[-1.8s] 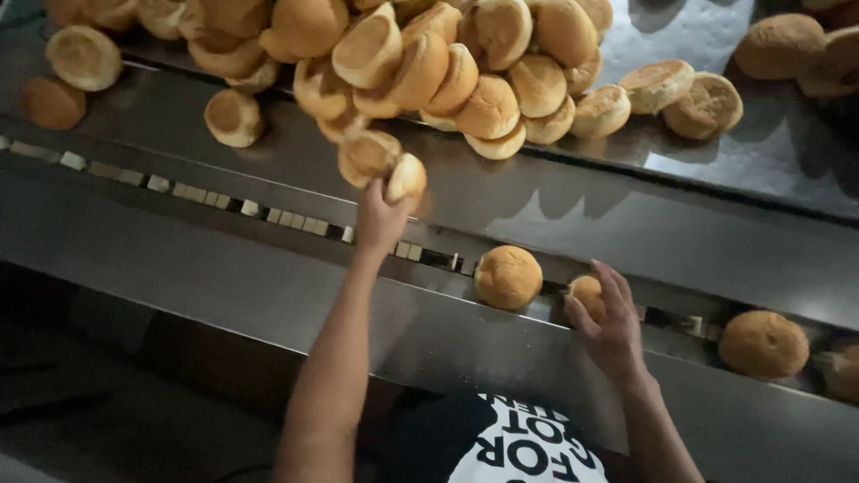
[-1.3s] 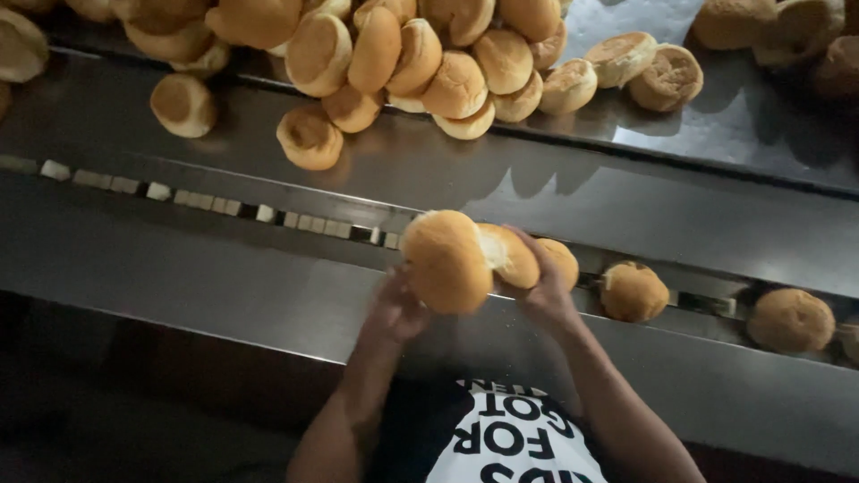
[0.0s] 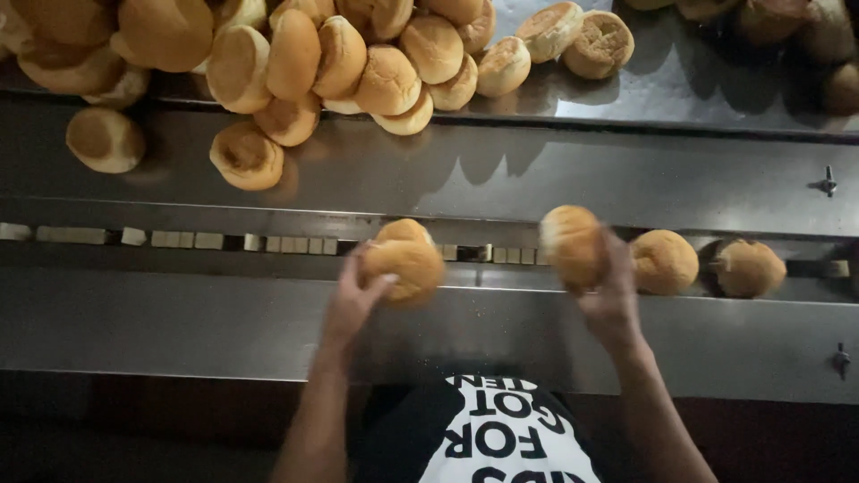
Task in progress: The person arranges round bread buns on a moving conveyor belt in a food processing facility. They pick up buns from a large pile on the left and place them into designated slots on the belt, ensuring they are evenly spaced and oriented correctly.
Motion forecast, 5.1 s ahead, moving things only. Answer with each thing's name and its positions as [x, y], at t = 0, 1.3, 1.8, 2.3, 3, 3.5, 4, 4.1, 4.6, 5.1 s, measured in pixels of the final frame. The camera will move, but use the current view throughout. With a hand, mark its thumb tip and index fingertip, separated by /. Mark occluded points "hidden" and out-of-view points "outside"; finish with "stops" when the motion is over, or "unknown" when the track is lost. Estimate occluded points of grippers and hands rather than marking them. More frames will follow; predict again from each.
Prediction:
round golden bun: [403, 263] [638, 249] [638, 249] [638, 249] [638, 249] [638, 249] hidden hidden hidden hidden
round golden bun: [573, 246] [687, 214] [687, 214] [687, 214] hidden hidden hidden hidden hidden hidden
round golden bun: [503, 66] [519, 84] [493, 193] [316, 254] [481, 260] stops
round golden bun: [550, 30] [562, 45] [538, 187] [462, 246] [515, 249] [595, 263] stops
round golden bun: [403, 111] [403, 111] [403, 111] [403, 111] [391, 117] [432, 198] [262, 259] [261, 257] [520, 302] [520, 302]
round golden bun: [387, 81] [387, 81] [387, 81] [387, 81] [387, 81] [479, 204] [409, 246] [391, 257] [524, 323] [524, 323]
round golden bun: [247, 156] [247, 156] [247, 156] [247, 156] [247, 156] [247, 156] [247, 156] [247, 156] [235, 153] [371, 226]
round golden bun: [287, 117] [287, 117] [287, 117] [287, 117] [287, 117] [287, 117] [287, 117] [287, 117] [287, 117] [387, 171]
left hand: [401, 279]/[375, 244] [408, 130]/[411, 97] [514, 241]/[481, 174] [338, 293]/[332, 228] [428, 155]/[429, 108] [429, 230]/[437, 204] [286, 260]/[270, 242] [297, 262]/[278, 247] [296, 184]/[253, 143] [375, 244]/[373, 210]
right hand: [562, 282]/[601, 228] [530, 127]/[530, 120] [579, 215]/[558, 214] [508, 245]/[498, 243] [538, 252]/[540, 232] [482, 236]/[483, 187] [448, 252]/[459, 218] [445, 262]/[461, 230] [500, 264]/[506, 240] [463, 264]/[459, 213]

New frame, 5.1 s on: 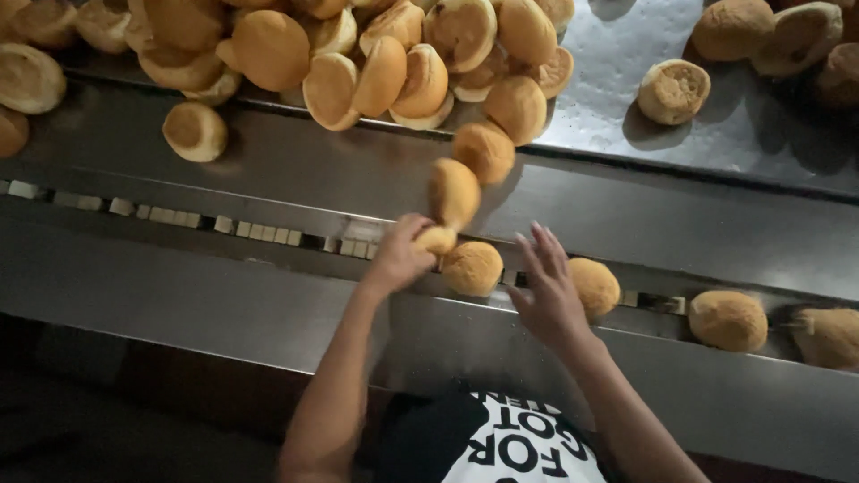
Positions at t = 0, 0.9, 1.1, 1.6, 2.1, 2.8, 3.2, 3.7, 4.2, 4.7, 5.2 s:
round golden bun: [432, 241] [445, 276] [456, 284] [462, 320] [462, 320] [462, 320] [462, 320] hidden hidden hidden hidden
round golden bun: [454, 192] [333, 254] [339, 267] [329, 301] [329, 301] [329, 301] [329, 301] [329, 301] [329, 301] [329, 301] hidden
round golden bun: [331, 91] [331, 91] [331, 91] [326, 246] [360, 256] [337, 267] [305, 282] stops
round golden bun: [483, 152] [483, 152] [483, 152] [490, 183] [495, 201] [359, 263] [350, 275] [382, 270] [447, 273] [624, 305] [624, 305]
round golden bun: [515, 109] [515, 109] [515, 109] [515, 109] [508, 151] [340, 229] [180, 256] [235, 247] [521, 261] stops
round golden bun: [195, 131] [195, 131] [195, 131] [195, 131] [195, 131] [195, 131] [195, 131] [195, 131] [167, 129] [319, 250] [465, 225]
round golden bun: hidden [326, 96] [326, 96] [326, 96] [326, 96] [326, 96] [326, 96] [326, 96] [326, 96] [326, 96] [339, 109]
left hand: [428, 258]/[430, 226] [349, 265]/[341, 254] [359, 266]/[352, 253] [325, 260]/[290, 240] [372, 279]/[375, 249] [407, 261]/[397, 219] [287, 261]/[269, 226] [328, 274]/[331, 243] [220, 150]/[171, 119] [339, 259]/[339, 234] [389, 154]/[364, 99]
right hand: [513, 287]/[516, 238] [481, 278]/[492, 256] [499, 279]/[506, 257] [506, 224]/[511, 176] [522, 224]/[532, 206] [440, 290]/[430, 261] [424, 306]/[422, 279] [435, 302]/[440, 267] [489, 299]/[492, 275] [478, 294]/[475, 270] [445, 211]/[437, 169]

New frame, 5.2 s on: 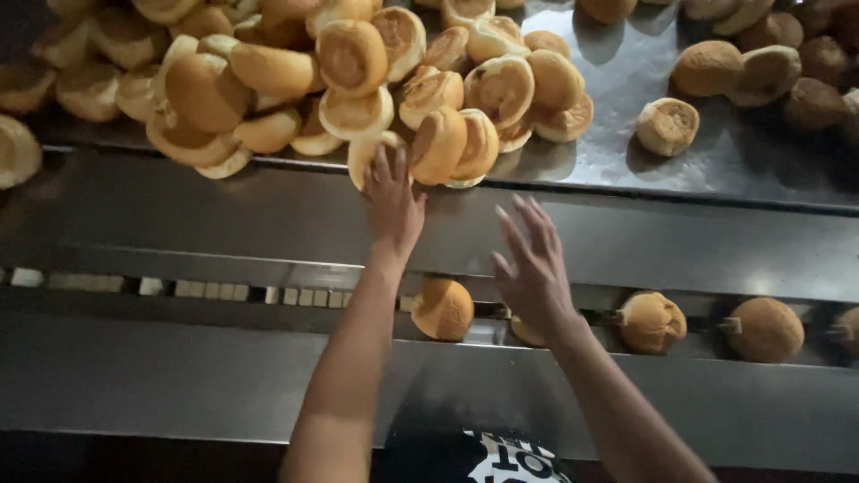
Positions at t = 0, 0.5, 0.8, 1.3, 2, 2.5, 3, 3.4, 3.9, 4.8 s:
round golden bun: [376, 158] [395, 277] [312, 298] [360, 297] [468, 297] stops
round golden bun: [439, 145] [470, 147] [545, 178] [507, 317] [592, 294] [592, 294] [592, 294] [592, 294] [592, 294] hidden
round golden bun: [475, 145] [489, 168] [496, 179] [478, 207] [435, 199] [263, 296] [324, 293] [370, 286] outside outside
round golden bun: hidden hidden [469, 160] [469, 160] [469, 160] [463, 161] [456, 302] [479, 303] [545, 304] outside
round golden bun: hidden [414, 147] [414, 147] [414, 147] [414, 147] [414, 147] [414, 147] [414, 147] [419, 148] [438, 310]
round golden bun: hidden [449, 105] [449, 105] [449, 105] [449, 105] [449, 105] [449, 105] [449, 105] [458, 103] [470, 242]
left hand: [420, 198]/[397, 146] [380, 296]/[374, 256] [289, 317]/[275, 284] [363, 310]/[357, 281] [439, 229]/[417, 201] [244, 300]/[223, 311] [295, 307]/[288, 288] [385, 305]/[380, 282] [449, 159]/[443, 104] [412, 305]/[426, 257]
right hand: [498, 253]/[497, 214] [478, 174]/[479, 142] [524, 199]/[540, 181] [496, 312]/[503, 321] [509, 252]/[515, 223] [461, 182]/[472, 146] [463, 295]/[461, 304] [489, 299]/[492, 295] [551, 324]/[553, 306] [450, 324]/[477, 240]

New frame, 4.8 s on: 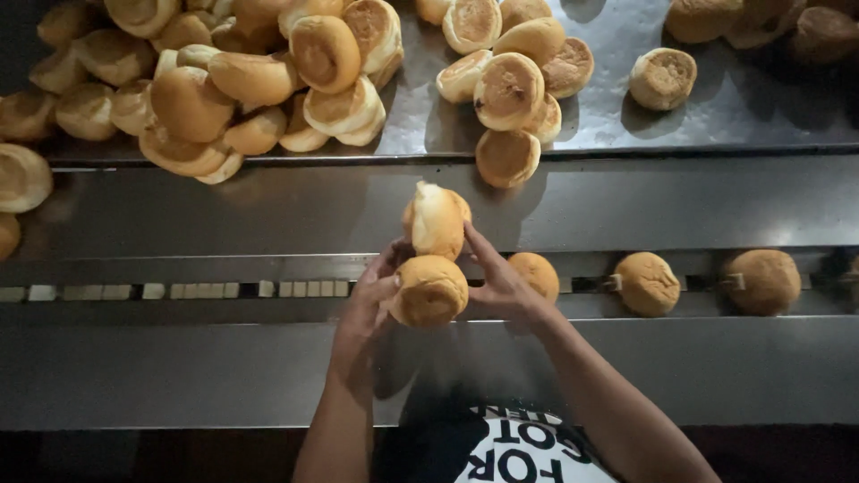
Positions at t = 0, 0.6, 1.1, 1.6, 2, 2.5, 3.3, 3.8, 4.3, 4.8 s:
round golden bun: [429, 290] [420, 304] [469, 300] [548, 279] [512, 276] [856, 213] stops
round golden bun: [436, 219] [472, 204] [614, 249] [813, 268] [813, 268] [813, 268] [813, 268] [813, 268] hidden hidden
round golden bun: hidden [428, 252] [484, 269] [546, 272] [605, 260] [633, 270] [842, 208] stops
round golden bun: hidden hidden [433, 214] [433, 214] [433, 214] [454, 208] [503, 264] [780, 252] stops
round golden bun: [507, 156] [507, 156] [507, 156] [507, 156] [507, 156] [507, 156] [507, 156] [507, 157] [570, 214] [531, 276]
round golden bun: hidden hidden hidden hidden hidden hidden hidden hidden [559, 194] [529, 207]
left hand: [400, 287]/[413, 239] [398, 302]/[407, 242] [441, 314]/[448, 275] [442, 298]/[439, 263] [451, 308]/[454, 277] [463, 257]/[438, 208] [442, 283]/[438, 262] [490, 216]/[484, 185] [544, 254]/[519, 184] [444, 257]/[404, 205]
right hand: [442, 303]/[462, 217] [477, 240]/[457, 216] [601, 292]/[617, 256] [537, 306]/[540, 267] [575, 283]/[588, 245] [597, 283]/[615, 262] [635, 240]/[655, 215] [496, 190]/[511, 156] [576, 208]/[547, 217] [535, 265]/[541, 262]

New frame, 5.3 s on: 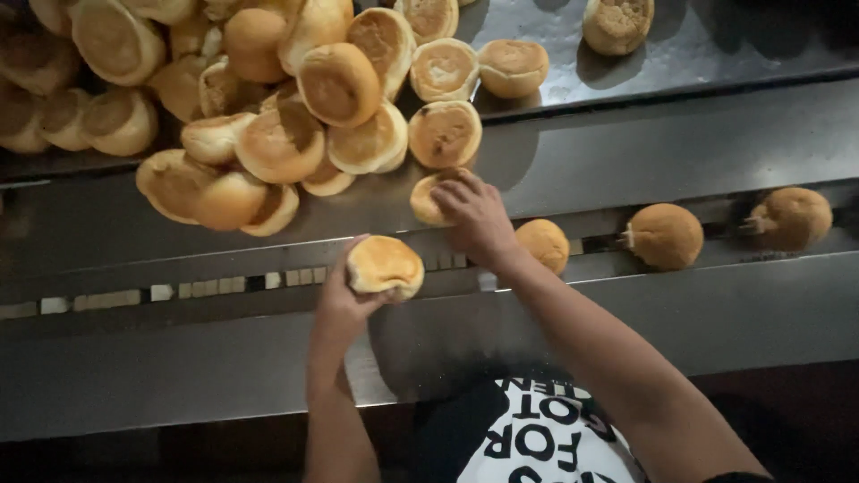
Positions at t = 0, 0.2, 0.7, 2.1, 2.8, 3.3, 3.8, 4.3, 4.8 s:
round golden bun: [385, 267] [333, 277] outside outside outside outside outside hidden hidden
round golden bun: [436, 199] [470, 221] [512, 249] outside outside outside hidden hidden hidden
round golden bun: [231, 199] [231, 199] [373, 233] [555, 241] [650, 234] [650, 234] [650, 234] [650, 234] hidden
bun with dark spots: [444, 133] [444, 133] [444, 133] [458, 131] [456, 218] [381, 291] [557, 313] [634, 337] [530, 240]
round golden bun: [444, 70] [444, 70] [444, 70] [444, 70] [507, 151] [412, 206] [792, 247] [858, 278] [775, 246]
round golden bun: [513, 67] [513, 67] [513, 67] [513, 67] [585, 148] [495, 240] outside stops
left hand: [399, 290]/[364, 230] [375, 299]/[344, 258] [418, 263]/[405, 238] [506, 119]/[480, 65] [459, 208]/[460, 188] [333, 270]/[339, 264] [530, 260]/[545, 252] [626, 315]/[644, 301] [519, 226]/[508, 201]
right hand: [444, 224]/[430, 191] [472, 215]/[474, 203] [518, 230]/[530, 223] [540, 268]/[541, 230] [548, 191]/[565, 141] [488, 244]/[484, 246] [668, 264]/[618, 221] [756, 289]/[757, 269] [665, 266]/[677, 237]

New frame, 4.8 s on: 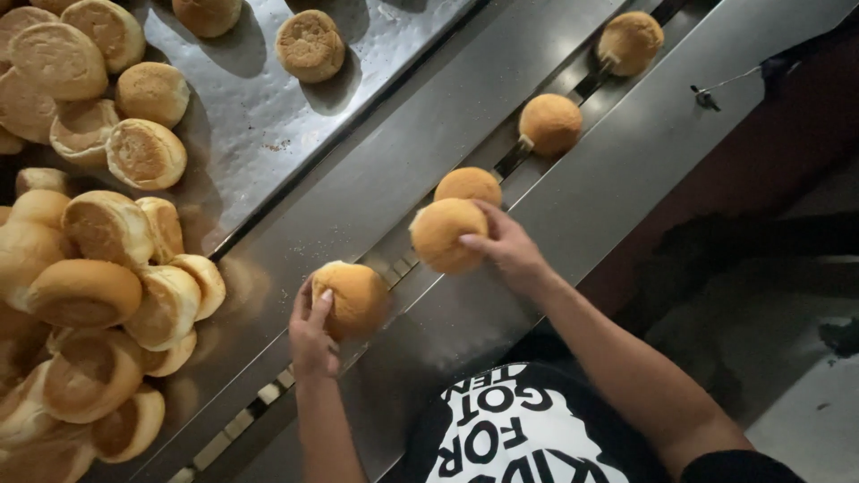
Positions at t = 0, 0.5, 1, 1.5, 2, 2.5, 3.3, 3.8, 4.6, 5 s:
bun with dark spots: [349, 298] [328, 282] [386, 285] [449, 221] stops
round golden bun: [448, 235] [420, 244] [453, 200] outside outside outside outside outside outside hidden
round golden bun: [310, 46] [310, 46] [310, 46] [312, 36] [367, 150] [364, 306] [434, 251] stops
round golden bun: hidden hidden hidden outside hidden hidden [494, 173] outside stops
pair of joined buns: hidden hidden hidden hidden hidden hidden hidden outside [408, 79] [381, 174]
round golden bun: hidden hidden hidden hidden hidden hidden hidden outside outside [507, 86]
left hand: [328, 295]/[315, 273] [301, 280]/[285, 251] [364, 290]/[357, 273] [349, 60]/[309, 12] [382, 144]/[363, 115] [345, 299]/[345, 295] [406, 169]/[396, 152] outside [427, 122]/[399, 80] [366, 198]/[360, 187]
right hand: [467, 242]/[472, 202] [433, 244]/[442, 214] [491, 210]/[493, 192] [541, 184]/[544, 163] outside unknown

